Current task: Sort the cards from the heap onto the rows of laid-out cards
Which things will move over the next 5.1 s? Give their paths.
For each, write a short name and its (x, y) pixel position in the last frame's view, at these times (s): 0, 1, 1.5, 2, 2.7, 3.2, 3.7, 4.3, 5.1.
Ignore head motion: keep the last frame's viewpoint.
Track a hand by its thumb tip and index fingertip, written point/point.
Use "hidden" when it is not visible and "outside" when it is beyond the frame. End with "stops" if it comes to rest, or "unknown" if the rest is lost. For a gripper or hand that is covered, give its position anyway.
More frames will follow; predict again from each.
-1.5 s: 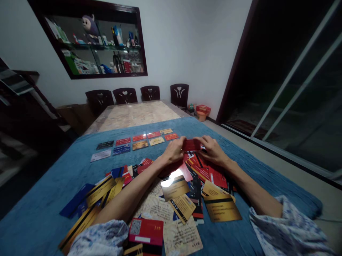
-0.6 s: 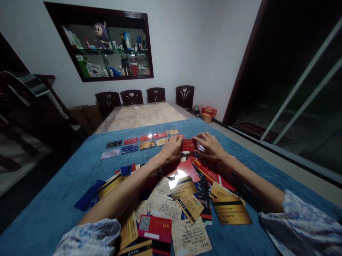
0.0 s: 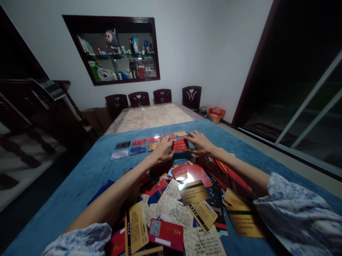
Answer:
red card with lines of text: (180, 145) (155, 140) (152, 138) (153, 139) (153, 139) (153, 138) (154, 138) (157, 137) (157, 137)
left hand: (173, 152)/(175, 144) (150, 147)/(153, 142) (148, 144)/(149, 141) (149, 144)/(150, 143) stops
right hand: (187, 150)/(183, 140) (164, 144)/(164, 141) (161, 141)/(159, 138) (161, 141)/(159, 140) (160, 142)/(157, 140) (160, 140)/(157, 140) (161, 141)/(157, 140) (175, 136)/(170, 134) (204, 142)/(201, 143)

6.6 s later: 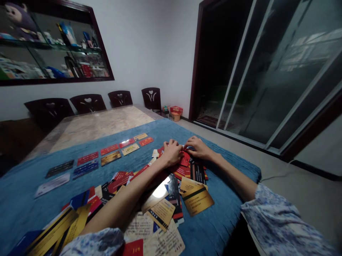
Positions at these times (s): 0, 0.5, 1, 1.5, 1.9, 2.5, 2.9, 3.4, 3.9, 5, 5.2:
red card with gold emblem: hidden hidden (184, 153) (180, 149) (178, 148) (177, 147) (178, 144) (179, 143) (177, 142) (179, 148) (178, 148)
left hand: (183, 154)/(182, 152) (189, 159)/(180, 156) (184, 161)/(179, 157) (173, 151)/(175, 154) (170, 148)/(174, 148) (170, 147)/(174, 146) (174, 146)/(175, 146) (175, 143)/(178, 142) (168, 144)/(172, 143) (170, 152)/(173, 145) (171, 153)/(173, 146)
right hand: (186, 150)/(183, 150) (185, 151)/(181, 152) (186, 154)/(181, 153) (186, 152)/(180, 151) (183, 149)/(179, 150) (183, 149)/(180, 149) (184, 144)/(181, 143) stops

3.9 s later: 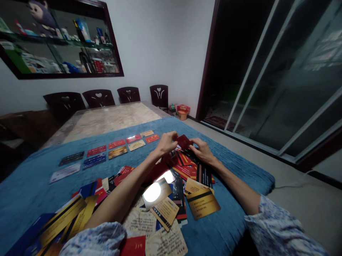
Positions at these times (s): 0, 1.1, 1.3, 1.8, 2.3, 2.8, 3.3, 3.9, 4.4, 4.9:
red card with gold emblem: (183, 142) (184, 147) (183, 148) (184, 147) (185, 147) (179, 145) (163, 145) (145, 139) (136, 137) (132, 139)
left hand: (175, 142)/(178, 142) (176, 151)/(179, 144) (177, 152)/(180, 145) (178, 152)/(179, 144) (179, 151)/(179, 144) (174, 151)/(173, 145) (160, 152)/(159, 146) (141, 147)/(140, 145) (131, 143)/(132, 141) (129, 145)/(129, 144)
right hand: (189, 145)/(186, 144) (189, 146)/(186, 142) (190, 146)/(185, 142) (188, 151)/(185, 141) (188, 151)/(186, 141) (186, 150)/(182, 142) (171, 149)/(167, 142) (154, 144)/(152, 140) (144, 140)/(142, 136) (141, 142)/(139, 139)

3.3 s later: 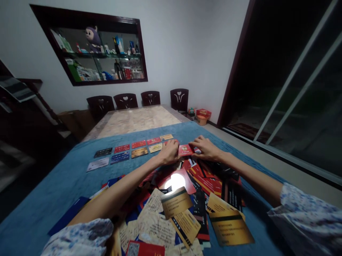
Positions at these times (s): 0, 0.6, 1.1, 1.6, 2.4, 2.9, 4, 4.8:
red card with gold emblem: (185, 150) (166, 142) (157, 139) (153, 140) (153, 141) (154, 141) hidden (155, 140)
left hand: (180, 156)/(179, 150) (161, 149)/(160, 146) (151, 144)/(152, 142) (149, 145)/(149, 144) (149, 146)/(150, 145) (149, 145)/(153, 143) (159, 139)/(161, 140) (195, 152)/(197, 153)
right hand: (191, 155)/(188, 147) (173, 147)/(172, 143) (163, 142)/(161, 138) (160, 143)/(159, 140) (161, 142)/(157, 141) (161, 143)/(157, 142) (179, 140)/(176, 140) (218, 150)/(212, 151)

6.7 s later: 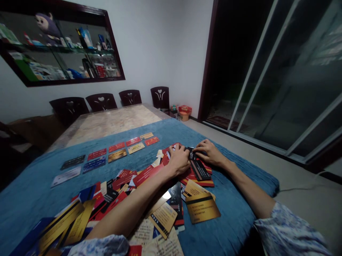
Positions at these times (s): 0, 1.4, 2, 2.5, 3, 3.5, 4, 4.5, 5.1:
black card with white text: (192, 154) (191, 151) (191, 150) (191, 150) (190, 150) (189, 149) (190, 150) (186, 151) (171, 154)
left hand: (187, 158)/(189, 157) (183, 155)/(188, 154) (182, 151)/(187, 146) (180, 153)/(184, 148) (181, 157)/(184, 148) (180, 157)/(183, 149) (180, 156)/(183, 149) (178, 157)/(180, 149) (161, 162)/(164, 155)
right hand: (195, 153)/(191, 153) (197, 153)/(192, 153) (198, 148)/(194, 147) (197, 155)/(193, 146) (197, 154)/(192, 143) (197, 154)/(193, 143) (197, 154)/(193, 145) (194, 155)/(190, 146) (179, 160)/(175, 150)

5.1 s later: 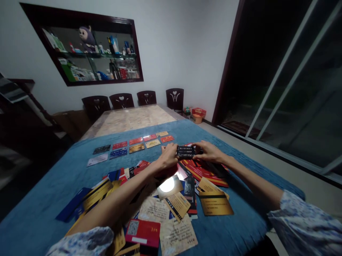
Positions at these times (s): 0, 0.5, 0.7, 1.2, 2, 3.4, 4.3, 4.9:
black card with white text: (185, 151) (168, 154) (162, 154) (151, 154) (128, 153) (103, 151) stops
left hand: (176, 158)/(179, 152) (159, 160)/(162, 154) (154, 162)/(157, 154) (142, 163)/(145, 154) (118, 162)/(122, 154) (95, 156)/(100, 151) (94, 158)/(99, 156) (93, 158)/(98, 155)
right hand: (193, 158)/(189, 148) (176, 158)/(173, 150) (170, 159)/(168, 152) (158, 159)/(156, 152) (136, 158)/(136, 152) (111, 153)/(112, 148) (111, 153)/(113, 151) (110, 152)/(112, 148)

